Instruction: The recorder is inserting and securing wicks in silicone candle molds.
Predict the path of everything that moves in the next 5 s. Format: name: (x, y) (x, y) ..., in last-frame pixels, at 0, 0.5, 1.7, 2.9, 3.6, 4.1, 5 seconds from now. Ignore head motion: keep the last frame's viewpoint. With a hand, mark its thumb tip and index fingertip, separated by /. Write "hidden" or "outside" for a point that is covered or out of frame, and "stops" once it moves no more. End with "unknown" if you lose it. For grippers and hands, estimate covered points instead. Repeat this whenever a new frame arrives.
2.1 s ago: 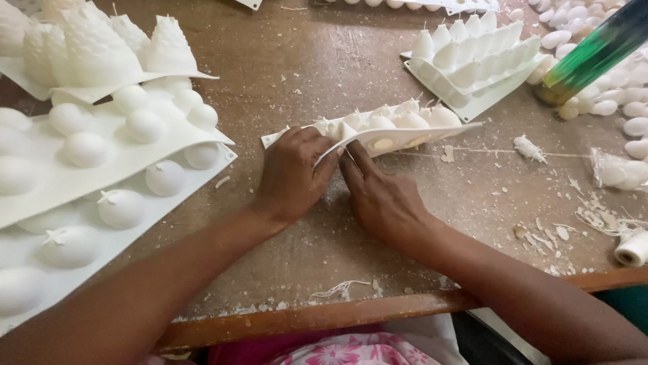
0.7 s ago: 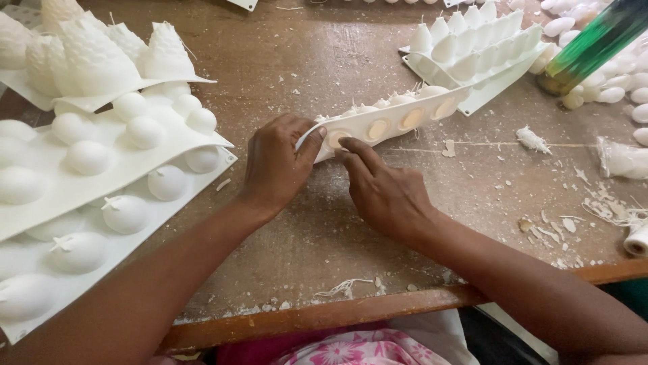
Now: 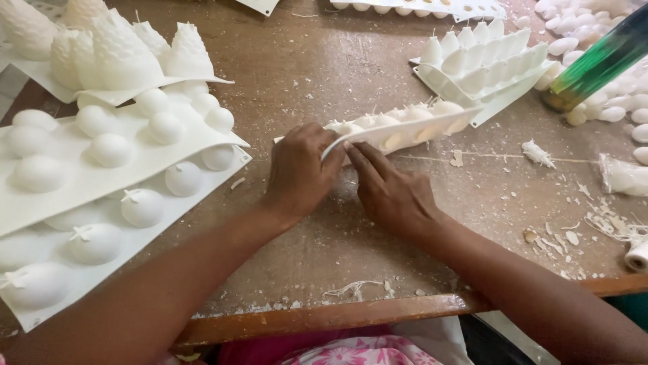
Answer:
white silicone egg candle mold: (387, 130) (374, 156) (371, 148) (387, 137) (378, 146) (373, 177) (365, 194)
left hand: (342, 145)/(338, 139) (360, 201)/(351, 191) (348, 180)/(342, 181) (339, 158)/(336, 159) (333, 143)/(322, 153) (367, 164)/(361, 155) (360, 190)/(358, 189)
right hand: (367, 176)/(356, 150) (464, 165)/(444, 156) (464, 136)/(448, 146) (368, 186)/(349, 168) (414, 176)/(399, 157) (418, 182)/(405, 164) (398, 116)/(387, 116)

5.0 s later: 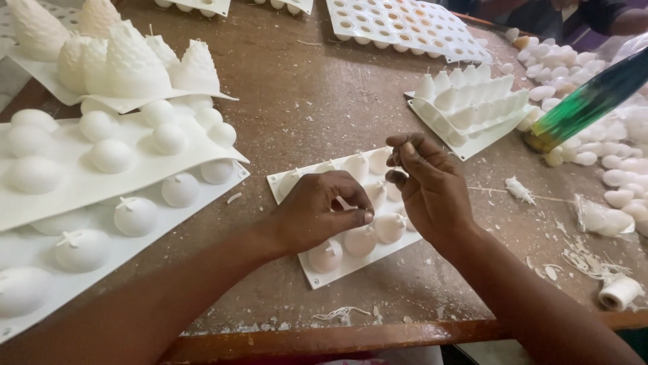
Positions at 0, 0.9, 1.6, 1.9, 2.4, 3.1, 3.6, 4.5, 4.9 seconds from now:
thin metal needle: hidden hidden hidden (366, 199) (358, 180) (361, 186) (375, 193) hidden hidden
left hand: (369, 217)/(366, 215) (370, 187)/(372, 178) (377, 196)/(382, 186) (371, 186)/(373, 178) (374, 189)/(369, 185) (365, 184)/(374, 180) (369, 204)/(364, 169) (369, 209)/(368, 175) (369, 208)/(367, 175)
right hand: (408, 149)/(398, 148) (375, 200)/(377, 196) (384, 199)/(380, 196) (383, 202)/(382, 202) (389, 199)/(382, 196) (388, 197)/(385, 194) (391, 193)/(388, 190) (385, 197)/(382, 194) (386, 197)/(382, 193)

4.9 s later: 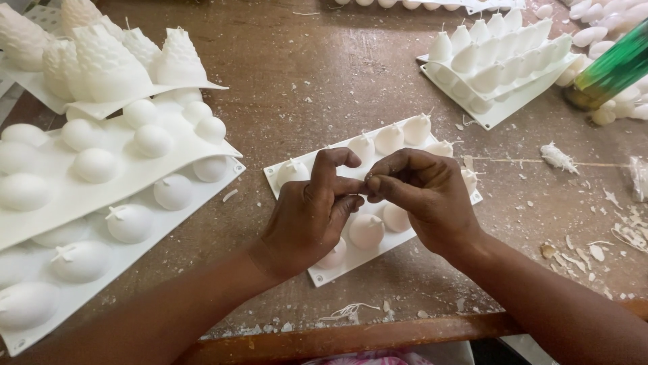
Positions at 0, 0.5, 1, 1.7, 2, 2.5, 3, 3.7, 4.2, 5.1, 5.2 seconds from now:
left hand: (359, 197)/(350, 161) (358, 197)/(350, 160) (358, 195)/(348, 157) (356, 195)/(348, 156) (358, 197)/(350, 160) (358, 196)/(350, 159) (357, 197)/(350, 157) (354, 194)/(347, 156) (352, 192)/(349, 153) (343, 198)/(352, 165) (342, 199)/(352, 163)

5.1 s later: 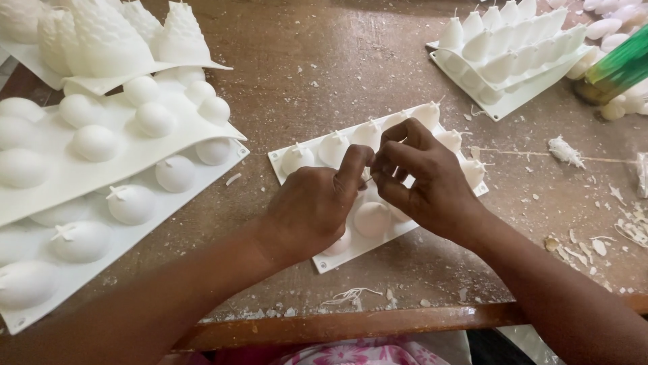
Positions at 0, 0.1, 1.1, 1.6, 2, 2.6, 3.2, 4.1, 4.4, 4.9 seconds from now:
thin metal needle: hidden hidden (358, 135) (359, 144) (364, 146) (363, 149) (368, 146) hidden hidden hidden
left hand: (351, 188)/(362, 154) (350, 189)/(362, 152) (358, 161)/(366, 150) (371, 172)/(366, 164) (371, 175)/(368, 165) (379, 184)/(370, 170) (374, 176)/(373, 163) (374, 184)/(360, 146) stops
right hand: (377, 175)/(376, 168) (376, 175)/(377, 171) (395, 157)/(389, 146) (397, 150)/(381, 144) (385, 179)/(377, 167) (383, 176)/(380, 176) (385, 181)/(378, 179) (395, 163)/(389, 160) (393, 163)/(387, 163) (389, 163)/(384, 162)

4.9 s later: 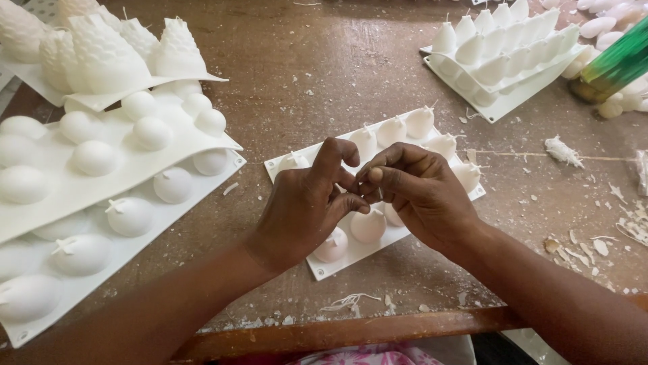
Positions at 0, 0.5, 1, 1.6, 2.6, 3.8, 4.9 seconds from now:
thin metal needle: hidden hidden hidden hidden hidden (367, 164) (396, 120)
short white wick string: hidden hidden (362, 184) (377, 185) (363, 183) hidden hidden
left hand: (366, 195)/(351, 154) (367, 195)/(350, 154) (368, 199)/(353, 157) (368, 196)/(356, 159) (369, 196)/(354, 152) (344, 189)/(338, 168) (337, 181)/(329, 154)
right hand: (380, 171)/(374, 170) (379, 174)/(372, 172) (378, 179)/(368, 174) (382, 169)/(371, 170) (376, 173)/(367, 170) (396, 145)/(399, 147) (444, 101)/(445, 111)

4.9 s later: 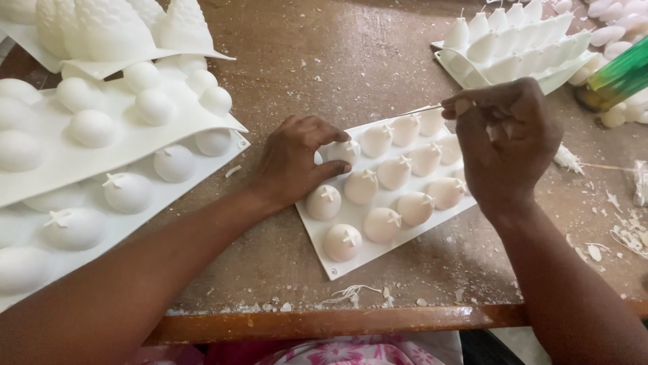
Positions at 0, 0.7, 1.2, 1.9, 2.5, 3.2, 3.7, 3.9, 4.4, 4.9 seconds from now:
thin metal needle: (417, 111) (380, 142) (376, 143) (376, 147) (368, 153) hidden hidden hidden hidden hidden
left hand: (347, 170)/(342, 142) (348, 171)/(343, 143) (349, 172)/(345, 144) (357, 163)/(350, 146) (360, 165)/(355, 146) (347, 157)/(330, 128) (330, 155)/(336, 135) (341, 146)/(343, 146) (347, 185)/(365, 158) (344, 183)/(361, 165)
right hand: (469, 94)/(470, 103) (417, 126)/(418, 130) (411, 131)/(415, 130) (406, 136)/(408, 135) (376, 154)/(381, 154) (373, 163)/(381, 161) (389, 145)/(396, 141) (401, 134)/(406, 134) (403, 140)/(405, 136) (391, 151)/(398, 153)

